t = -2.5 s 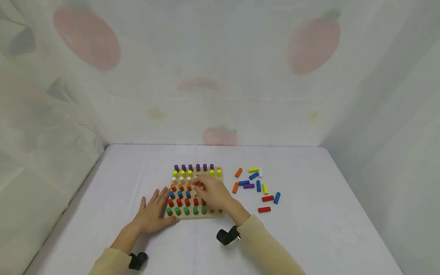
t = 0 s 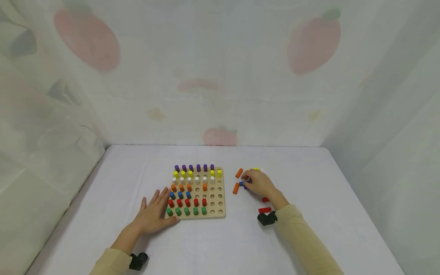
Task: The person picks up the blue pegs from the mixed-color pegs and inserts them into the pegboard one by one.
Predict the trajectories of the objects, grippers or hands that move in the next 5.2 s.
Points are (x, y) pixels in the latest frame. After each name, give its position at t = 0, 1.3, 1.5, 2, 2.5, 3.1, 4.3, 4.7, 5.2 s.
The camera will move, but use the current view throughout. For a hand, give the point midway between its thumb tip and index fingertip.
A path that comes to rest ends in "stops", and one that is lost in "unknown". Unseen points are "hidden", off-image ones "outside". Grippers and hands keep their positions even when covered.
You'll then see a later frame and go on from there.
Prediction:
blue peg: (243, 183) (244, 180) (243, 180) (242, 177) (237, 177) (225, 178) (207, 184) (203, 185) (199, 188)
right hand: (238, 183) (237, 182) (236, 182) (235, 180) (229, 179) (218, 180) (200, 186) (195, 187) (192, 189)

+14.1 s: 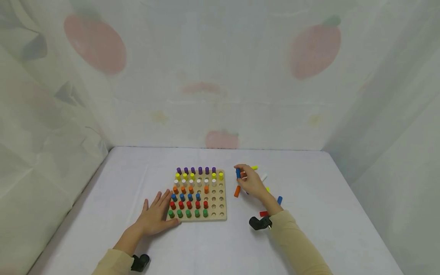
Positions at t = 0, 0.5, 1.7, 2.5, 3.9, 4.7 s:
blue peg: (238, 173) (236, 174) (225, 181) (218, 186) (207, 194) (206, 195)
right hand: (231, 174) (228, 176) (219, 182) (210, 188) (200, 195) (199, 196)

